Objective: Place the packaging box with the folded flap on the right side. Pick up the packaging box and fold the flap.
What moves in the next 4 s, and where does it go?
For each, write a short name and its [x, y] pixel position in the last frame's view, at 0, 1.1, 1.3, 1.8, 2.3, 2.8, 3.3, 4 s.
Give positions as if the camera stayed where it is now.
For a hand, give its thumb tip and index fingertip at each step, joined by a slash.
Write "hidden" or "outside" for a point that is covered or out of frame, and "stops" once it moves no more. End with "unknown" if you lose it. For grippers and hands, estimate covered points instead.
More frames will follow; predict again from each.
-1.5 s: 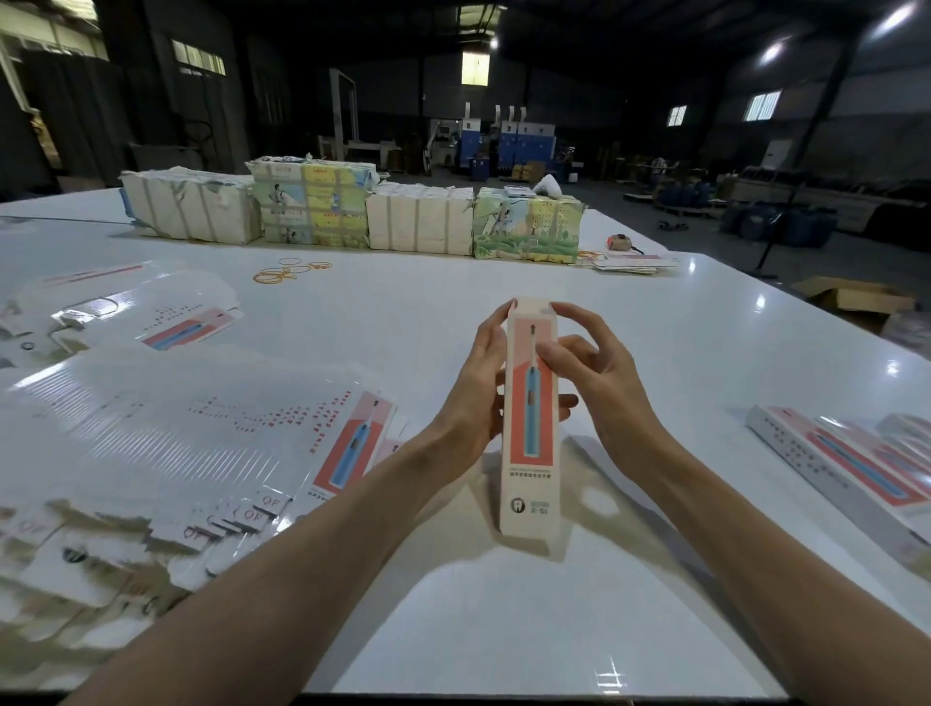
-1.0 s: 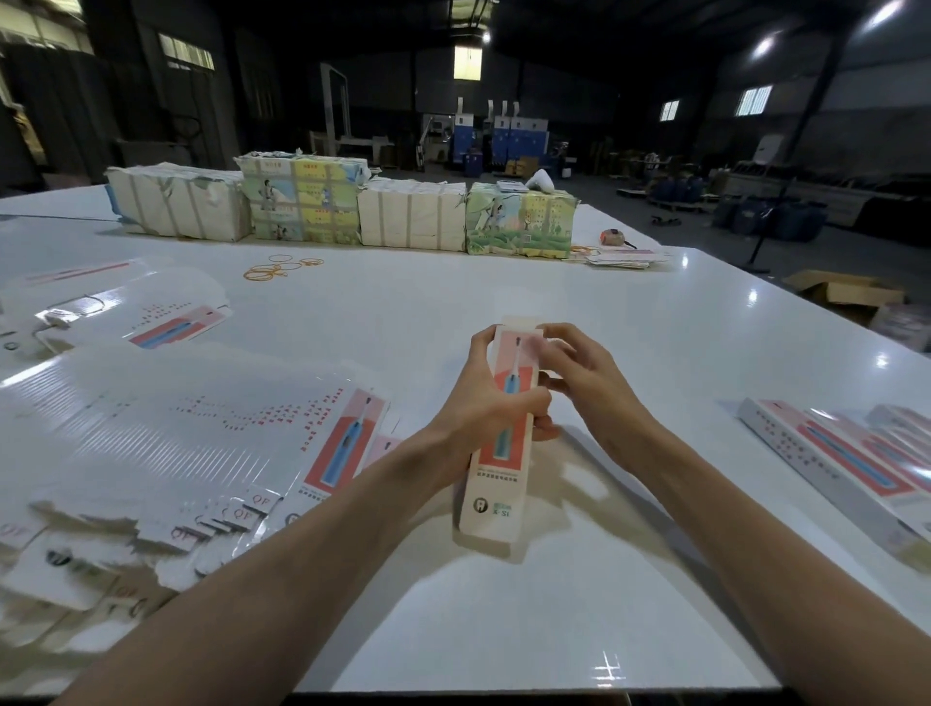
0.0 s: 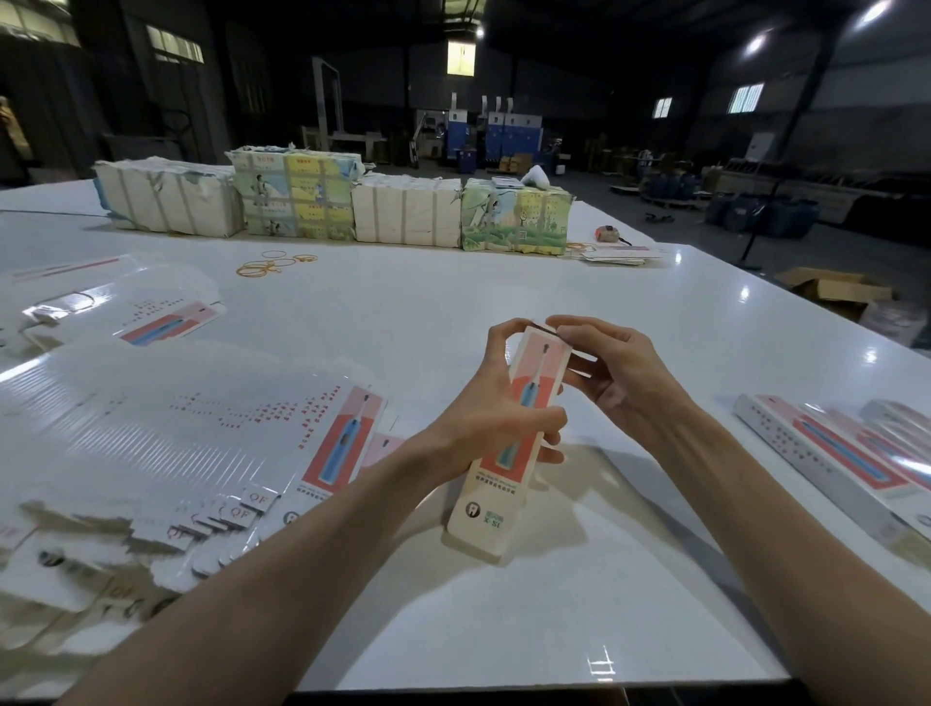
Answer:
pink and white toothbrush box: [514, 434] [512, 427] [522, 411] [624, 376] [818, 460] [847, 461] stops
pink and white toothbrush box: [324, 451] [324, 451] [324, 451] [324, 451] [324, 451] [324, 451] [325, 459] [323, 424]
left hand: [567, 421]/[538, 326] [557, 400]/[514, 325] [509, 361]/[484, 315] [540, 382]/[535, 350] [548, 423]/[574, 425] [516, 414]/[550, 423] [391, 405]/[341, 358] [363, 375]/[330, 361]
right hand: [564, 331]/[551, 329] [540, 339]/[529, 330] [522, 347]/[519, 329] [603, 383]/[602, 350] [778, 461]/[790, 420] [610, 347]/[612, 341] [554, 373]/[538, 375] [552, 373]/[536, 378]

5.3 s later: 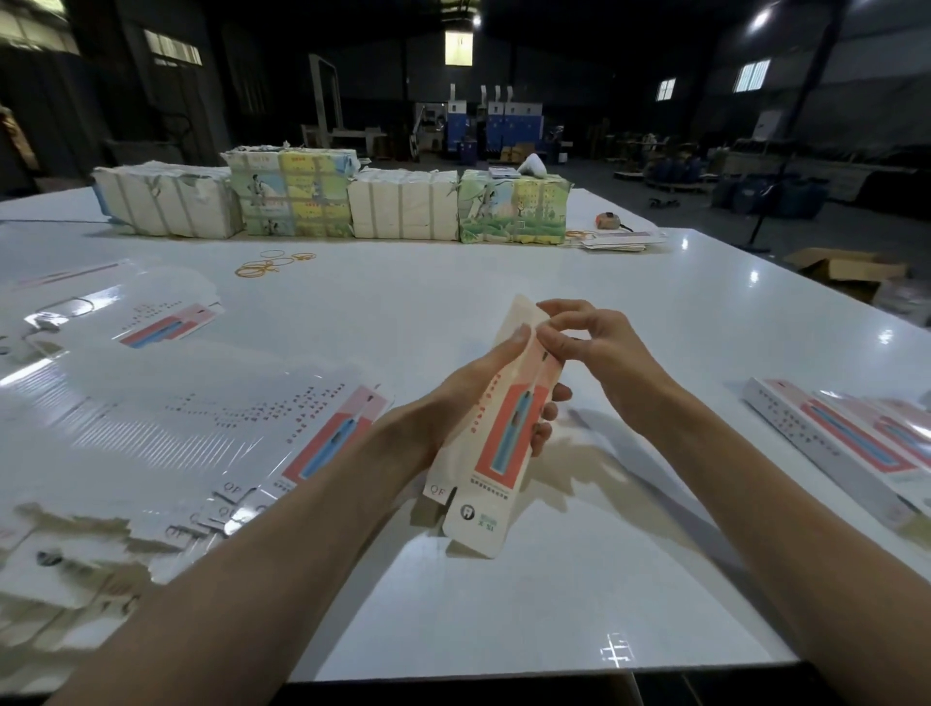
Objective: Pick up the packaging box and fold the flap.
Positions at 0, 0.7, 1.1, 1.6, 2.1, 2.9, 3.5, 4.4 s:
pink and white toothbrush box: [499, 425] [508, 424] [489, 399] [511, 392] [502, 416] [509, 427] [509, 429] [507, 415]
left hand: [533, 335]/[561, 394] [539, 326]/[566, 387] [479, 287]/[536, 353] [532, 314]/[494, 271] [552, 390]/[511, 316] [561, 404]/[528, 324] [566, 415]/[530, 310] [540, 386]/[493, 318]
right hand: [538, 329]/[534, 342] [547, 319]/[535, 336] [527, 318]/[526, 295] [527, 314]/[537, 275] [530, 321]/[522, 329] [558, 316]/[540, 318] [562, 319]/[546, 319] [519, 339]/[520, 309]

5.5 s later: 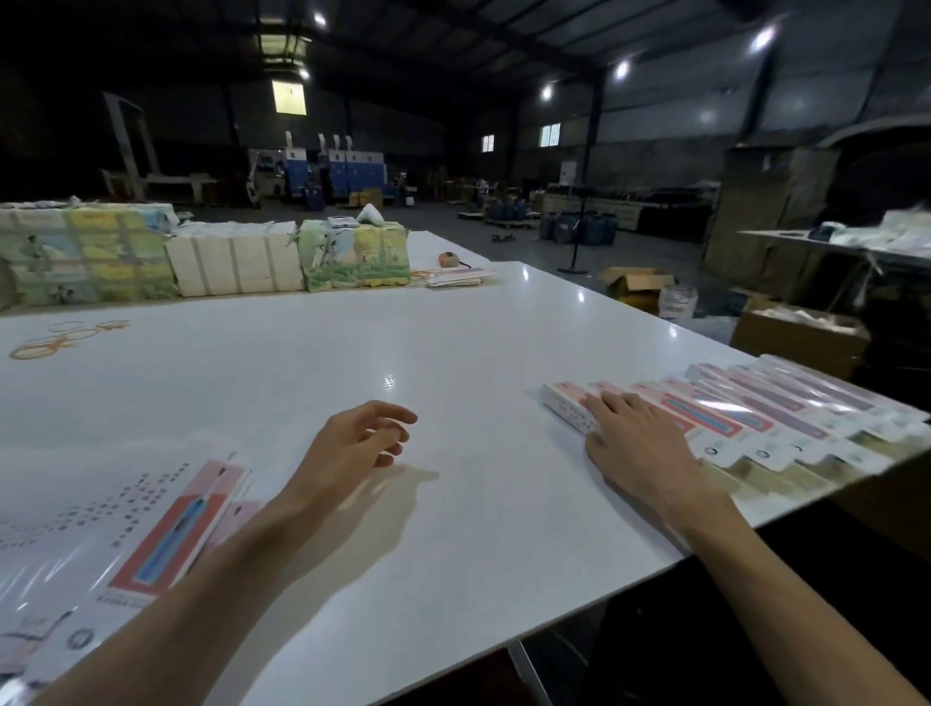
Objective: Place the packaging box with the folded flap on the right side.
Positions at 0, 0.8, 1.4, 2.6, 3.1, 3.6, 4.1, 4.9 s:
pink and white toothbrush box: [154, 542] [154, 542] [163, 525] [349, 466] [346, 468] [353, 453] [356, 451] [388, 465]
left hand: [394, 432]/[414, 424] [341, 428]/[336, 415] [230, 479]/[190, 454] [351, 359]/[407, 409] [355, 349]/[388, 415] [329, 365]/[331, 358] [400, 402]/[339, 338] [419, 414]/[368, 363]
right hand: [589, 427]/[585, 394] [402, 404]/[389, 401] [397, 403]/[381, 405] [381, 367]/[383, 375] [379, 359]/[369, 372] [364, 360]/[377, 341] [363, 367]/[363, 342] [399, 354]/[385, 353]

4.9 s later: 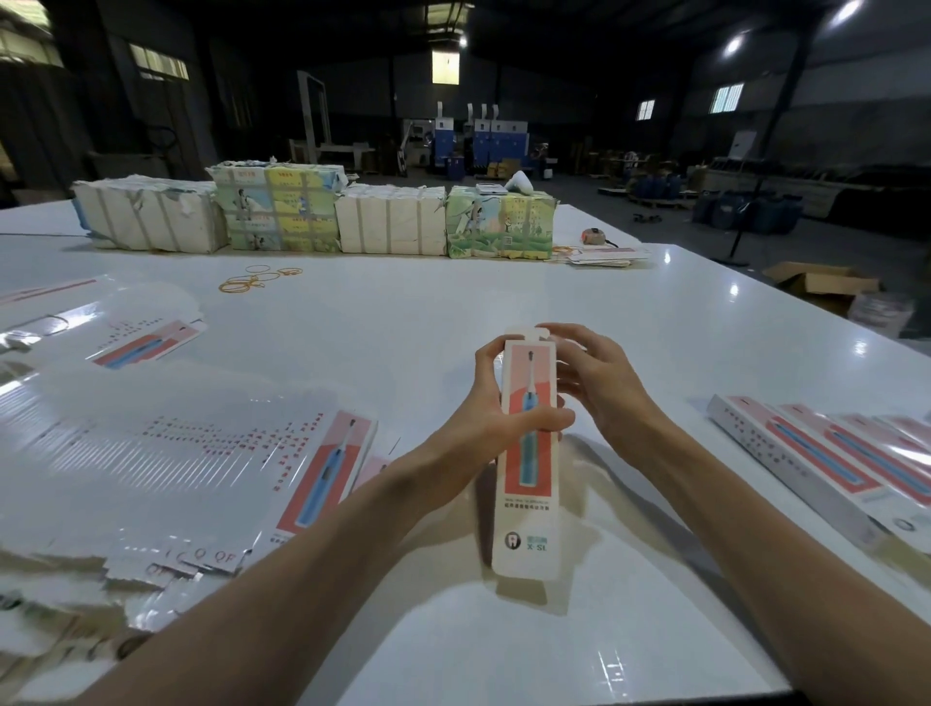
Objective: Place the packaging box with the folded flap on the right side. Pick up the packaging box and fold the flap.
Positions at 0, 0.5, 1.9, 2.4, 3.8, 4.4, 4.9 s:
pink and white toothbrush box: [528, 451] [512, 455] [510, 443] [529, 404] [799, 468] stops
pink and white toothbrush box: [307, 486] [307, 486] [307, 486] [307, 486] [307, 486] [304, 489] [476, 416]
left hand: [572, 405]/[519, 338] [562, 423]/[525, 349] [546, 400]/[503, 335] [510, 339]/[520, 350] [481, 375]/[476, 377] [359, 460]/[319, 420] [514, 352]/[511, 364]
right hand: [552, 333]/[537, 330] [556, 326]/[543, 342] [532, 345]/[522, 329] [505, 411]/[519, 379] [542, 372]/[533, 372] [534, 378]/[517, 384] [532, 337]/[533, 301]

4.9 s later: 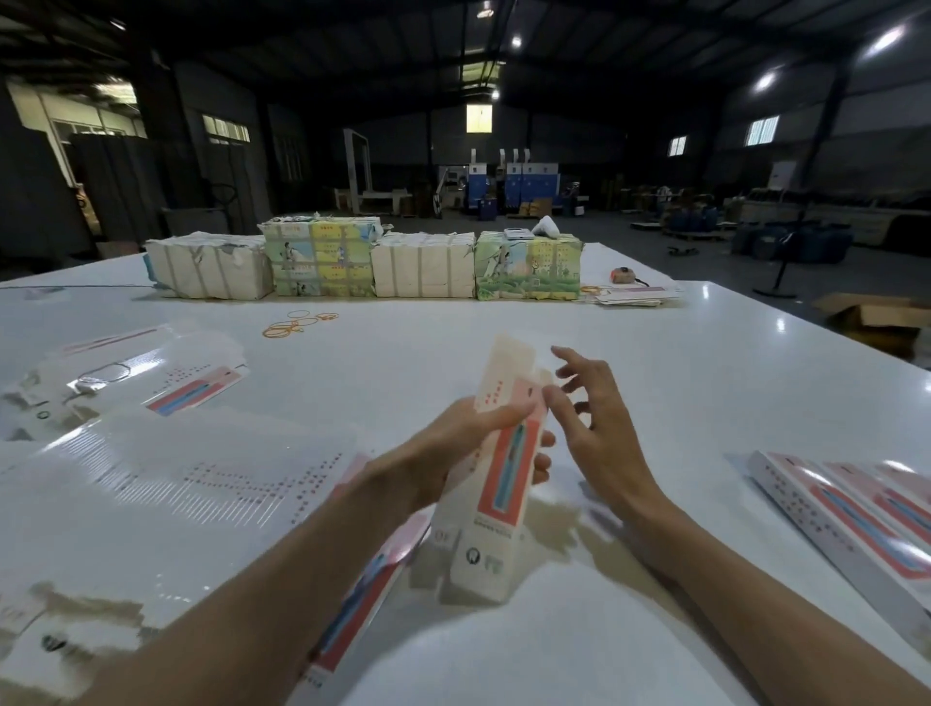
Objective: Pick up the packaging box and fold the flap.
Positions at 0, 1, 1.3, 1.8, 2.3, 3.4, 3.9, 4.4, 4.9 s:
pink and white toothbrush box: [495, 469] [504, 505] [502, 499] [503, 481] [527, 480] [502, 498] [504, 503] [496, 497] [495, 499]
left hand: [534, 404]/[532, 414] [520, 393]/[566, 449] [534, 389]/[557, 460] [495, 384]/[538, 428] [573, 451]/[515, 359] [564, 474]/[531, 385] [565, 486]/[526, 380] [551, 475]/[516, 379] [550, 468]/[515, 381]
right hand: [552, 387]/[553, 351] [546, 392]/[534, 414] [552, 383]/[531, 416] [528, 389]/[536, 364] [533, 392]/[535, 364] [560, 375]/[540, 388] [561, 386]/[544, 390] [537, 399]/[521, 386] [536, 396]/[534, 397]

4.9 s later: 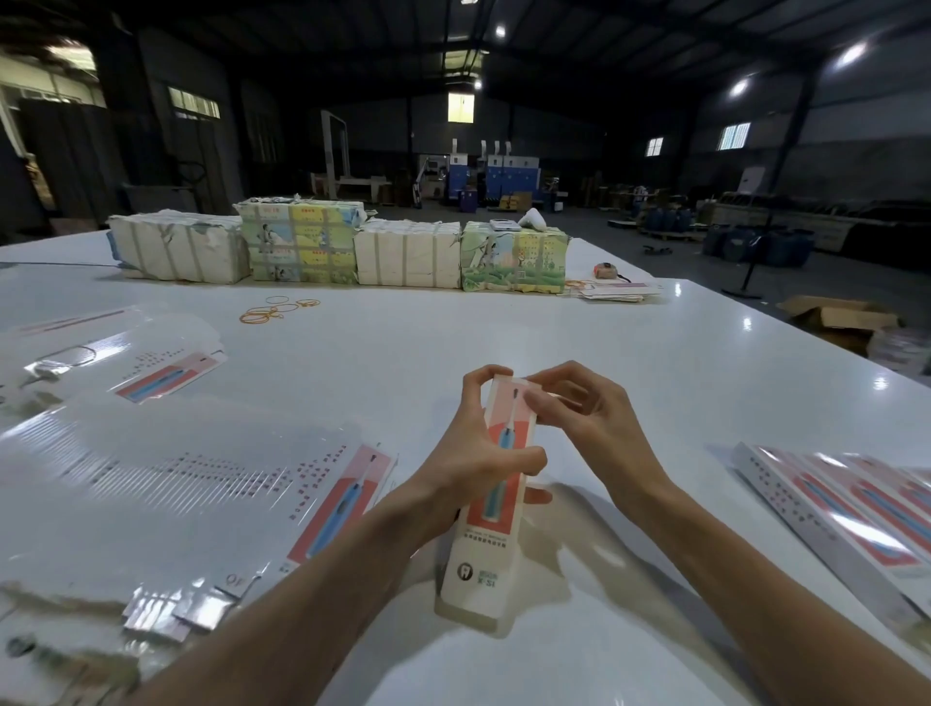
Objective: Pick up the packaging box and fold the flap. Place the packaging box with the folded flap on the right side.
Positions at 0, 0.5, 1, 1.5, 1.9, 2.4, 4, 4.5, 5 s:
pink and white toothbrush box: [495, 491] [520, 465] [736, 492] [834, 523] [836, 513] stops
pink and white toothbrush box: [320, 518] [320, 518] [320, 518] [320, 518] [320, 518] [320, 518] [520, 445] [517, 470] [512, 490]
left hand: [546, 459]/[512, 371] [499, 395]/[484, 358] [544, 468]/[567, 470] [549, 482]/[569, 487] [522, 462]/[543, 475] [423, 473]/[365, 445] [516, 404]/[517, 403] [511, 390]/[533, 430] [518, 406]/[559, 459]
right hand: [533, 387]/[530, 388] [493, 407]/[499, 386] [692, 475]/[690, 435] [784, 511]/[779, 459] [563, 401]/[568, 412] [546, 430]/[535, 438] [529, 386]/[546, 370] [538, 386]/[542, 385] [544, 388]/[544, 405]

